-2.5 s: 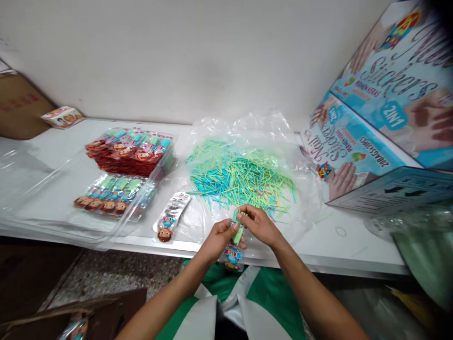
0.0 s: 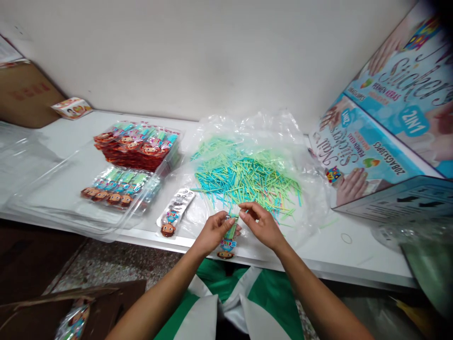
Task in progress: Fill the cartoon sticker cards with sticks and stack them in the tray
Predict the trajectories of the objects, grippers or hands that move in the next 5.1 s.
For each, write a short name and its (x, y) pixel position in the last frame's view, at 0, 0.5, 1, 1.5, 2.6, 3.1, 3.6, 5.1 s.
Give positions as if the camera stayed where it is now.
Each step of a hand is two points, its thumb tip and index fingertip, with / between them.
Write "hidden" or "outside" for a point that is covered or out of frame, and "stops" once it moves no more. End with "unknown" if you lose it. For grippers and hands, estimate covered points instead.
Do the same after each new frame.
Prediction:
cartoon sticker card packet: (229, 234) (230, 217) (233, 222) (229, 218) (81, 167) (91, 181) (92, 185) hidden
cartoon sticker card packet: (176, 212) (176, 212) (176, 212) (176, 212) (176, 212) (176, 212) (176, 212) (227, 233)
left hand: (236, 220)/(234, 221) (235, 229)/(233, 206) (224, 218)/(232, 211) (219, 214)/(229, 204) (79, 166)/(74, 166) (97, 176)/(89, 175) (97, 164)/(94, 161) (236, 221)/(234, 218)
right hand: (242, 214)/(238, 209) (246, 216)/(240, 215) (239, 217)/(233, 216) (241, 213)/(236, 212) (253, 212)/(251, 210) (246, 213)/(244, 211) (243, 214)/(242, 211) (231, 231)/(229, 232)

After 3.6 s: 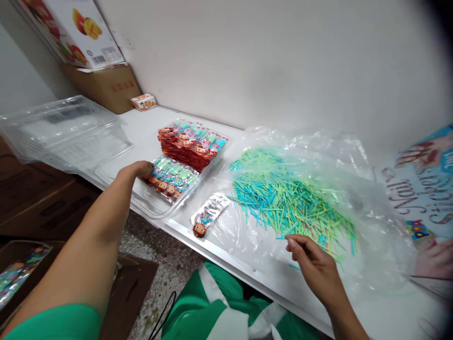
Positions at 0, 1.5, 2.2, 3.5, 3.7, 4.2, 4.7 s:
cartoon sticker card packet: (210, 213) (257, 254) (251, 247) (250, 247) (250, 247) (287, 225) (273, 222)
small bunch of green sticks: hidden hidden hidden (322, 235) (324, 236) (296, 239) (298, 241)
left hand: (159, 153)/(156, 149) (283, 251)/(278, 245) (267, 235)/(264, 235) (268, 237)/(265, 236) (267, 237)/(264, 237) (315, 228)/(310, 229) (295, 219)/(287, 216)
right hand: (291, 245)/(287, 240) (273, 258)/(268, 257) (304, 233)/(311, 230) (321, 237)/(315, 234) (323, 237)/(316, 235) (289, 244)/(287, 236) (296, 244)/(292, 240)

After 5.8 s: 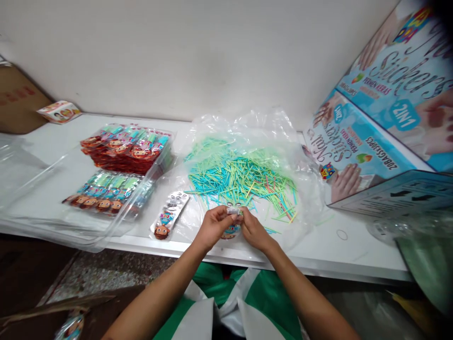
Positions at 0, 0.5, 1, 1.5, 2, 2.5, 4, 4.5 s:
cartoon sticker card packet: (231, 223) (225, 227) (227, 230) (221, 235) (223, 224) (232, 226) (230, 246) (231, 248)
small bunch of green sticks: (241, 213) (243, 214) (240, 213) (240, 212) (235, 220) (235, 224) (233, 219) (234, 220)
left hand: (236, 216)/(233, 216) (228, 215)/(230, 214) (235, 223)/(235, 223) (233, 223)/(231, 226) (228, 222)/(227, 227) (234, 231)/(232, 229) (238, 225)/(240, 228) (237, 226)/(240, 230)
right hand: (240, 219)/(235, 214) (242, 217)/(239, 216) (238, 216)/(236, 219) (239, 217)/(235, 218) (240, 227)/(235, 224) (248, 228)/(228, 211) (239, 216)/(237, 214) (239, 215)/(238, 217)

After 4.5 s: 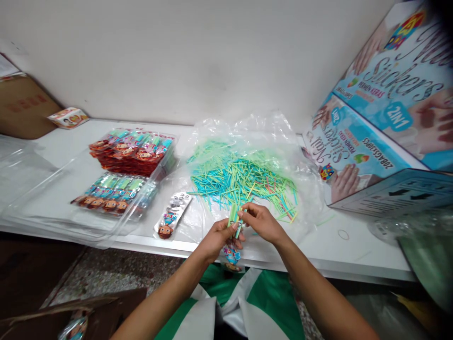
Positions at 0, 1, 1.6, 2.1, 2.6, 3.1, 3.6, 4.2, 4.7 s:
cartoon sticker card packet: (233, 246) (234, 247) (234, 248) (233, 249) (231, 246) (225, 229) (225, 218) (196, 212) (110, 184)
small bunch of green sticks: (236, 218) (237, 221) (237, 221) (238, 224) (239, 224) (229, 219) (223, 218) (196, 204) (112, 175)
left hand: (239, 224)/(241, 228) (240, 225)/(242, 233) (240, 226)/(243, 232) (240, 227)/(246, 231) (239, 227)/(241, 235) (227, 216)/(232, 218) (231, 229)/(230, 210) (196, 209)/(197, 203) (117, 182)/(112, 171)
right hand: (240, 213)/(240, 216) (241, 214)/(237, 212) (241, 215)/(238, 211) (243, 220)/(241, 219) (244, 204)/(240, 205) (237, 214)/(236, 217) (240, 211)/(236, 212) (241, 203)/(240, 200) (249, 204)/(248, 203)

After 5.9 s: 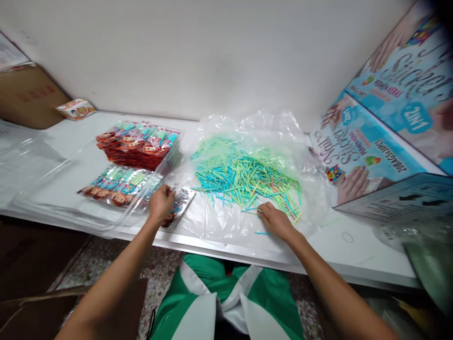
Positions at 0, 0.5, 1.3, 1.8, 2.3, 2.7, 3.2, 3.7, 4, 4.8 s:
cartoon sticker card packet: (171, 203) (211, 217) (235, 241) (235, 240) (234, 237) (218, 230) (223, 238) (226, 235) stops
small bunch of green sticks: hidden hidden hidden (283, 194) (274, 198) (268, 207) (267, 210) (265, 211) stops
left hand: (175, 192)/(172, 191) (222, 210)/(218, 204) (233, 242)/(234, 247) (234, 240)/(233, 246) (235, 239)/(236, 242) (226, 222)/(219, 219) (232, 228)/(231, 221) (234, 230)/(235, 223) stops
right hand: (262, 216)/(260, 214) (267, 212)/(268, 215) (275, 200)/(282, 204) (279, 194)/(282, 198) (274, 197)/(270, 199) (263, 208)/(261, 207) (263, 210)/(261, 209) (262, 210)/(259, 207) (263, 211)/(261, 209) (260, 211)/(258, 213)

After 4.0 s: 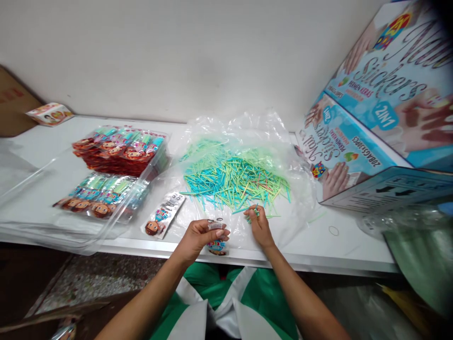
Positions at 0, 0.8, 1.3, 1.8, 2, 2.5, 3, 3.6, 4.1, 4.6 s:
cartoon sticker card packet: (217, 239) (217, 241) (217, 237) (217, 234) (217, 233) (223, 226) (222, 226) (223, 227) (229, 231) (220, 248)
small bunch of green sticks: (256, 212) (254, 214) (255, 210) (241, 217) (240, 216) (236, 225) (235, 225) (233, 224) (232, 231) (225, 214)
left hand: (222, 233)/(224, 227) (223, 231)/(224, 225) (226, 227)/(226, 225) (226, 224)/(229, 226) (227, 225)/(225, 229) (227, 227)/(224, 230) (224, 228)/(227, 227) (224, 228)/(227, 227) (226, 236)/(231, 237) (232, 227)/(234, 230)
right hand: (253, 211)/(251, 209) (250, 212)/(247, 214) (248, 210)/(245, 212) (231, 219)/(227, 214) (234, 223)/(225, 209) (240, 232)/(224, 213) unknown

